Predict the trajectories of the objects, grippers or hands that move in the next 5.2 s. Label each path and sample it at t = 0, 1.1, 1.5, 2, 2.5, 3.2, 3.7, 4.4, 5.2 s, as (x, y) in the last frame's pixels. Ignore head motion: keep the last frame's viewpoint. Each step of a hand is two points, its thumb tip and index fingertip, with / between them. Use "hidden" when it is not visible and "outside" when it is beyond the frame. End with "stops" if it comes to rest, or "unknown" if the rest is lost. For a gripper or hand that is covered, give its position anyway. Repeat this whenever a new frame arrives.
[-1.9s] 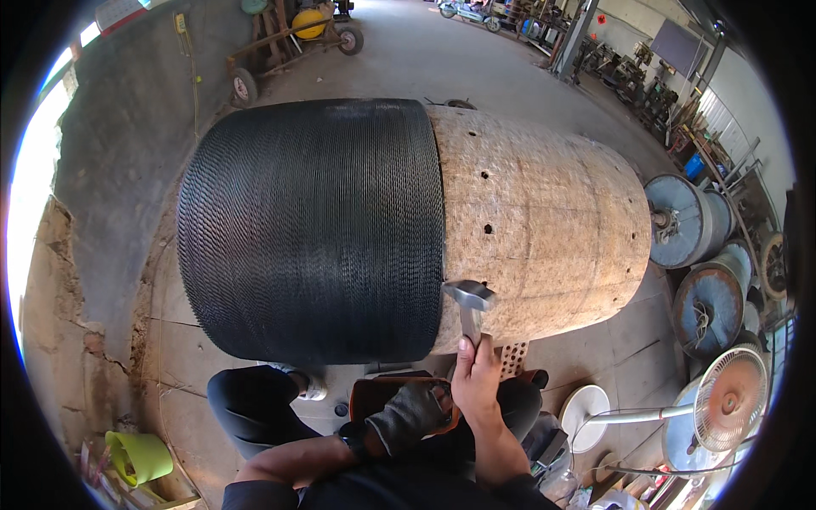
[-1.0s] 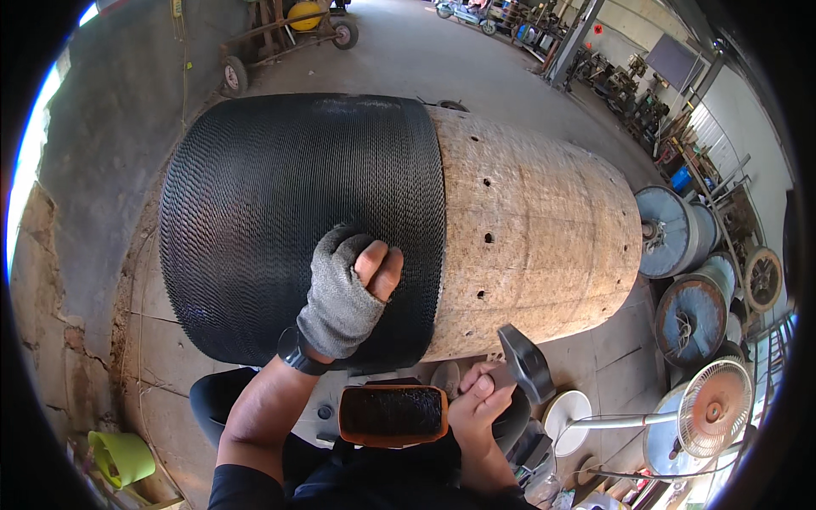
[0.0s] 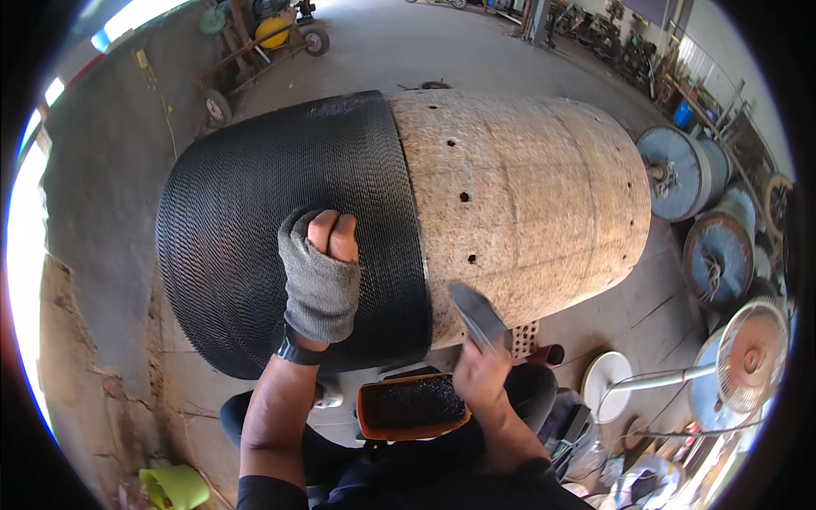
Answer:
steel hammer with wooden handle: (479, 326) (476, 337) (461, 323) (526, 360) (465, 320) (480, 337) (483, 338) (471, 334) (471, 352)
large wooden drum half covered in black toothed strips: (405, 226) (409, 230) (409, 230) (409, 230) (409, 230) (409, 230) (409, 230) (415, 237) (416, 243)
left hand: (343, 235)/(349, 214) (430, 315)/(430, 273) (438, 394)/(436, 384) (449, 395)/(445, 398) (455, 402)/(447, 402) (452, 408)/(446, 403) (399, 339)/(405, 323) (363, 271)/(371, 250) (431, 340)/(440, 307)
right hand: (466, 342)/(473, 332) (468, 365)/(481, 358) (464, 353)/(471, 353) (477, 368)/(480, 364) (462, 358)/(469, 352) (468, 367)/(478, 368) (467, 356)/(477, 354) (464, 353)/(477, 346) (468, 379)/(480, 374)

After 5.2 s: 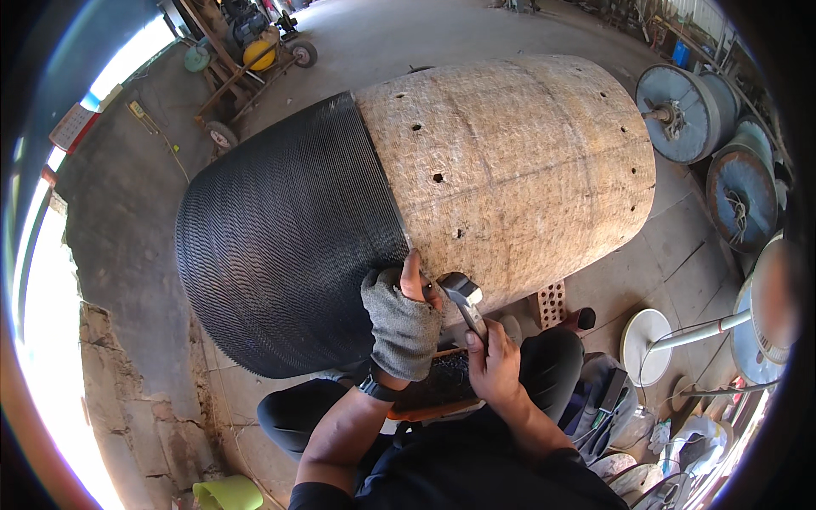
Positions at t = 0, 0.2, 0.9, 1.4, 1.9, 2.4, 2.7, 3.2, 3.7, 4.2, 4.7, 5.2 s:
steel hammer with wooden handle: (467, 303) (464, 300) (514, 339) (475, 301) (514, 337) (485, 311) (473, 296) (501, 316) (493, 314) (477, 325) (478, 327) (469, 319)
large wooden drum half covered in black toothed strips: (413, 207) (413, 207) (413, 207) (413, 207) (413, 207) (413, 207) (413, 207) (413, 207) (411, 222) (417, 234) (436, 252) (436, 252)
left hand: (419, 295)/(413, 251) (429, 296)/(408, 249) (465, 376)/(457, 374) (455, 365)/(446, 363) (368, 263)/(364, 254) (371, 262)/(369, 247) (369, 263)/(367, 247) (369, 253)/(369, 232) (362, 248)/(365, 224) (347, 242)/(348, 219) (425, 321)/(431, 294) (437, 313)/(424, 271)
right hand: (468, 334)/(480, 328) (471, 334)/(480, 325) (479, 339)/(487, 331) (472, 333)/(483, 331) (479, 340)/(484, 330) (478, 343)/(486, 335) (472, 335)/(481, 330) (472, 335)/(484, 326) (476, 344)/(479, 324) (477, 356)/(487, 340) (480, 356)/(490, 347) (474, 354)/(484, 343)

